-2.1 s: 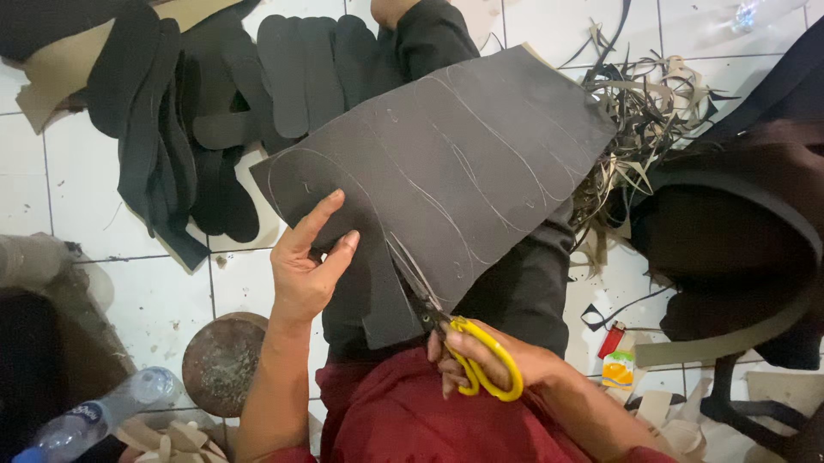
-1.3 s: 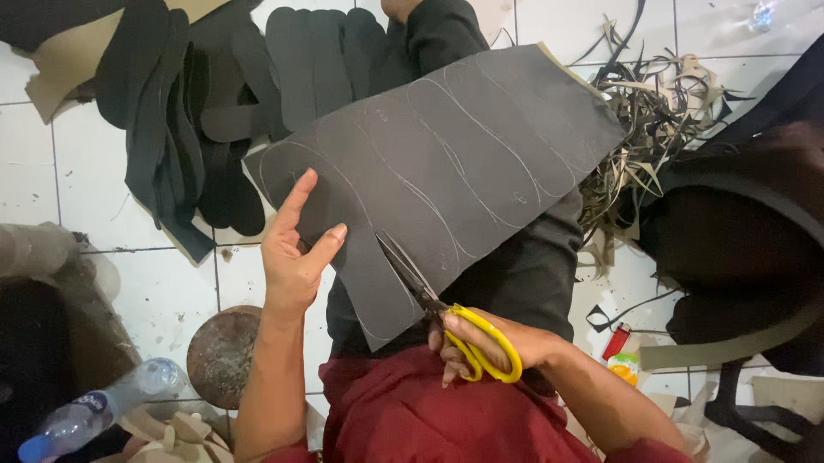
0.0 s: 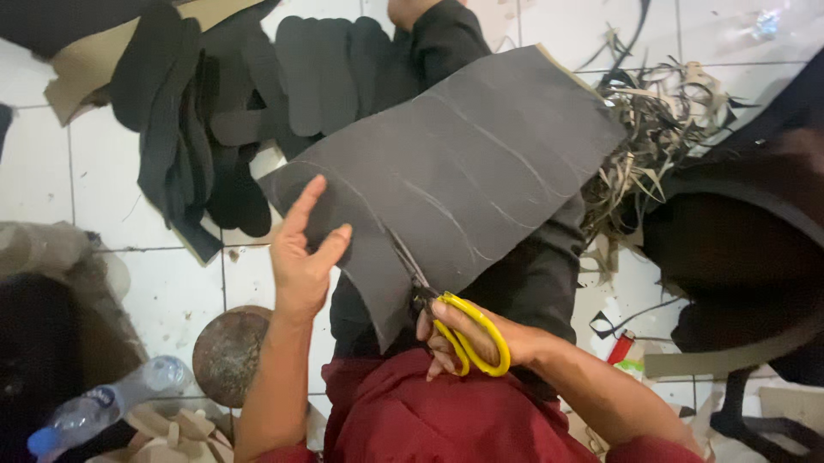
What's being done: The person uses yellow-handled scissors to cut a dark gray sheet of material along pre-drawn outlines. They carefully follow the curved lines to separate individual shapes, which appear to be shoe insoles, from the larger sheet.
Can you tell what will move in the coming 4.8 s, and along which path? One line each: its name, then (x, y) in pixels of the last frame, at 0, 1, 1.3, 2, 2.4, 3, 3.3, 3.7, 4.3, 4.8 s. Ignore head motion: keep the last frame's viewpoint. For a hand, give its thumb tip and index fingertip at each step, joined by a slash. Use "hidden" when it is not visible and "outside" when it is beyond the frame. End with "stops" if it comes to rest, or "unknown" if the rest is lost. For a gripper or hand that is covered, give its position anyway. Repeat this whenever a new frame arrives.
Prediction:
yellow-handled scissors: (435, 306) (441, 300) (442, 303) (442, 294) (433, 287) (401, 274) (402, 305) (457, 262) (446, 299) (452, 299)
dark gray sheet with drawn outlines: (451, 174) (453, 171) (461, 170) (454, 172) (462, 168) (462, 166) (492, 169) stops
dark gray insole piece: (341, 244) (347, 251) (357, 264) (355, 278) (358, 286) (346, 293) (335, 279) (377, 208) (335, 180) (336, 171)
left hand: (348, 229)/(323, 184) (342, 234)/(317, 193) (355, 247)/(321, 194) (345, 261)/(307, 198) (353, 274)/(319, 207) (348, 293)/(326, 238) (318, 269)/(291, 229) (400, 274)/(386, 227) (383, 238)/(346, 185) (382, 238)/(348, 185)
right hand: (435, 305)/(423, 341) (427, 300)/(439, 322) (446, 306)/(432, 339) (433, 298)/(455, 324) (423, 299)/(448, 323) (388, 286)/(411, 304) (389, 329)/(407, 334) (431, 273)/(425, 275) (433, 317)/(431, 301) (442, 301)/(445, 312)

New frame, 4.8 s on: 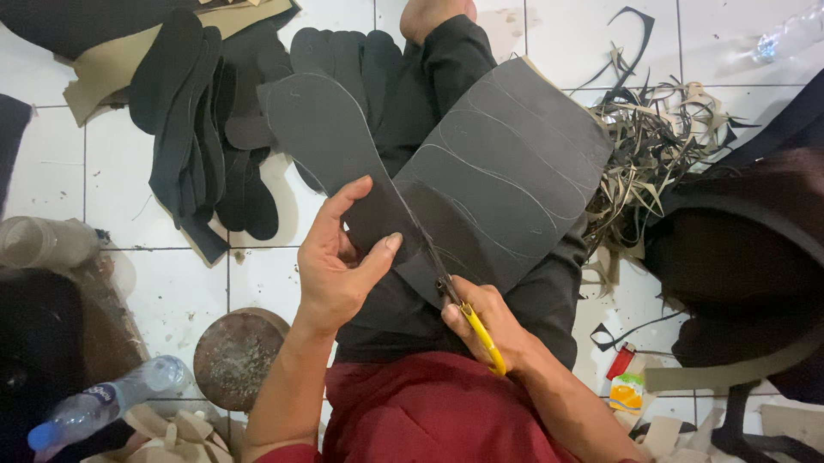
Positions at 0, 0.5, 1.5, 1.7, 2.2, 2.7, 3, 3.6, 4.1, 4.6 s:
yellow-handled scissors: (458, 304) (452, 305) (465, 309) (470, 306) (470, 309) (474, 298) (465, 305) (475, 294) (475, 288) (481, 285)
dark gray insole piece: (354, 174) (339, 160) (356, 190) (372, 203) (380, 209) (398, 220) (393, 233) (408, 254) (410, 261) (409, 261)
left hand: (395, 240)/(365, 187) (374, 221)/(346, 169) (393, 235)/(363, 173) (405, 246)/(382, 185) (406, 251)/(384, 188) (423, 270)/(407, 210) (391, 234)/(355, 179) (410, 258)/(387, 197) (420, 273)/(410, 211) (417, 275)/(418, 223)
right hand: (449, 305)/(452, 317) (439, 319)/(444, 327) (447, 310)/(449, 316) (451, 313)/(446, 301) (457, 323)/(449, 307) (448, 303)/(444, 302) (451, 316)/(463, 309) (458, 288)/(463, 299) (462, 291)/(465, 295) (468, 281)/(474, 295)

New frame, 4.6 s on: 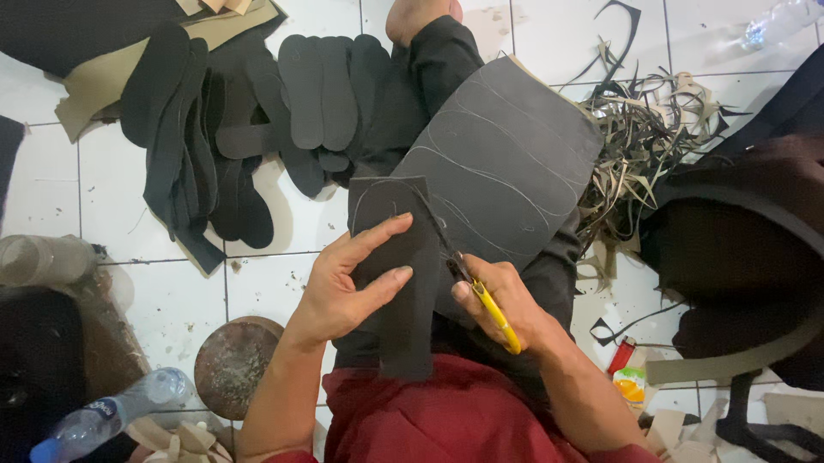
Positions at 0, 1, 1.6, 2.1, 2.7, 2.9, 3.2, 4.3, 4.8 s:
yellow-handled scissors: (474, 284) (471, 279) (481, 283) (489, 290) (489, 271) (486, 261) (467, 272) (482, 272) (475, 278)
dark gray insole piece: (399, 264) (407, 280) (403, 283) (380, 287) (388, 216) (401, 186) (380, 190) (352, 197) (336, 178)
left hand: (408, 278)/(406, 225) (413, 272)/(409, 224) (413, 281)/(413, 230) (394, 286)/(407, 238) (349, 210)/(339, 188) (392, 253)/(373, 206) (391, 222)/(372, 201) (398, 242)/(379, 214) (398, 230)/(364, 192)
right hand: (461, 281)/(467, 294) (457, 288)/(459, 282) (465, 284)/(471, 288) (474, 292)/(489, 298) (477, 274)/(486, 290) (478, 264)/(469, 292) (453, 274)/(451, 298) (469, 269)/(468, 282) (462, 278)/(463, 289)

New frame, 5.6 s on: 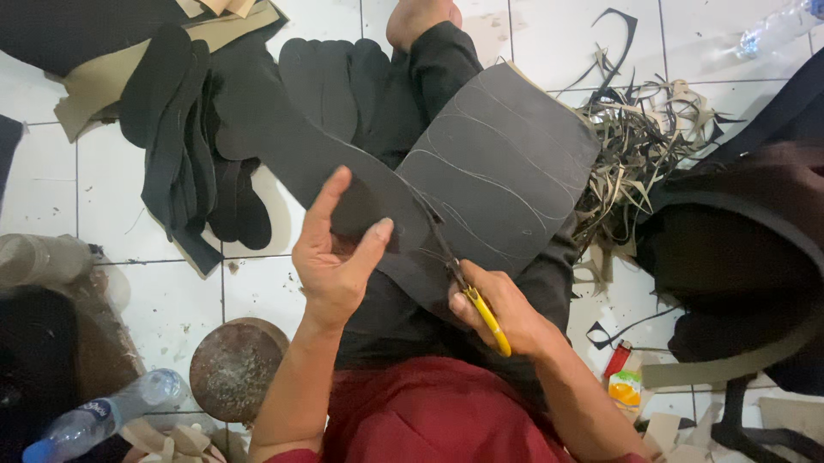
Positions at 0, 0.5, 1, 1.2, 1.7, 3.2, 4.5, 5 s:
yellow-handled scissors: (466, 288) (472, 283) (461, 291) (466, 288) (468, 286) (499, 345) (474, 280) (490, 275)
dark gray insole piece: (328, 174) (344, 160) (370, 174) (376, 174) (380, 179) (433, 252) (440, 269) (443, 287)
left hand: (382, 226)/(341, 176) (401, 245)/(369, 190) (394, 235)/(365, 182) (404, 243)/(379, 190) (404, 246)/(380, 193) (411, 231)/(390, 180) (429, 243)/(416, 199) (438, 262)/(437, 216)
right hand: (450, 297)/(461, 301) (460, 285)/(465, 295) (447, 298)/(453, 296) (452, 292)/(454, 290) (456, 287)/(463, 299) (447, 312)/(434, 267) (464, 279)/(455, 282) (476, 269)/(471, 276)

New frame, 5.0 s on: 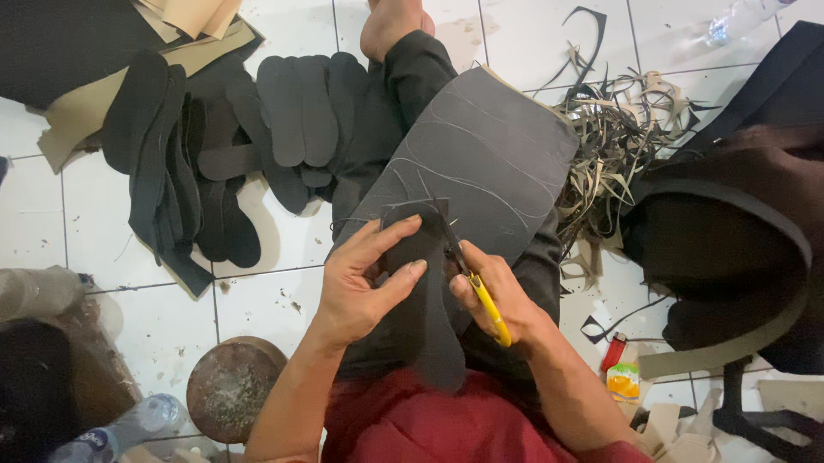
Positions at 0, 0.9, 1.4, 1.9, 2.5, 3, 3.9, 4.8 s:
yellow-handled scissors: (471, 278) (492, 285) (519, 254) (455, 284) (443, 286) (458, 285) (480, 293) (541, 256)
dark gray insole piece: (422, 293) (379, 309) (341, 244) (346, 210) (345, 212) (332, 198) (325, 186) (271, 141)
left hand: (417, 268)/(412, 224) (395, 279)/(408, 243) (322, 217)/(289, 175) (366, 224)/(338, 194) (404, 234)/(374, 204) (402, 242)/(374, 209) (395, 251)/(373, 205) (308, 202)/(278, 156)
right hand: (457, 273)/(454, 280) (475, 287)/(493, 293) (507, 255)/(510, 274) (439, 282)/(430, 283) (434, 284)/(417, 280) (441, 285)/(445, 291) (463, 295)/(478, 301) (511, 258)/(512, 272)

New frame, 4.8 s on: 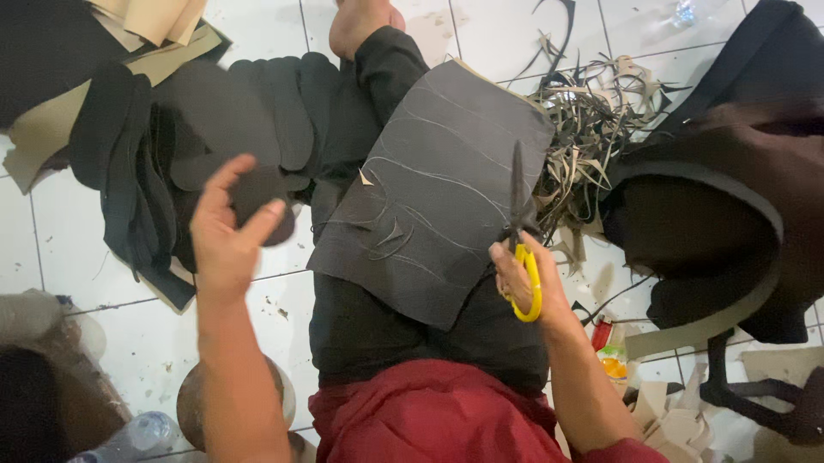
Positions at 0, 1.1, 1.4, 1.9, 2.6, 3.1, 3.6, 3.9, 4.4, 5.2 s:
yellow-handled scissors: (520, 247) (562, 184) (577, 233) (496, 328) (468, 363) (444, 345) (441, 352) (431, 335) (428, 329) (416, 299)
dark gray sheet with drawn outlines: (438, 193) (411, 203) (407, 181) (390, 187) (362, 185) (364, 189) (362, 193) (364, 199) (358, 198) (353, 205)
left hand: (281, 207)/(247, 162) (337, 262)/(336, 249) (309, 220)/(250, 201) (354, 235)/(328, 197) (328, 237)/(282, 177) (351, 250)/(297, 195) (349, 257)/(298, 203) (354, 271)/(308, 217) (329, 263)/(299, 219) (327, 276)/(284, 221)
right hand: (491, 251)/(493, 264) (514, 181)/(537, 184) (541, 222)/(550, 232) (483, 336)/(484, 346) (469, 379)/(458, 386) (434, 354)/(430, 360) (429, 356)/(443, 378) (419, 342)/(416, 353) (425, 338)/(430, 360) (406, 309)/(427, 336)

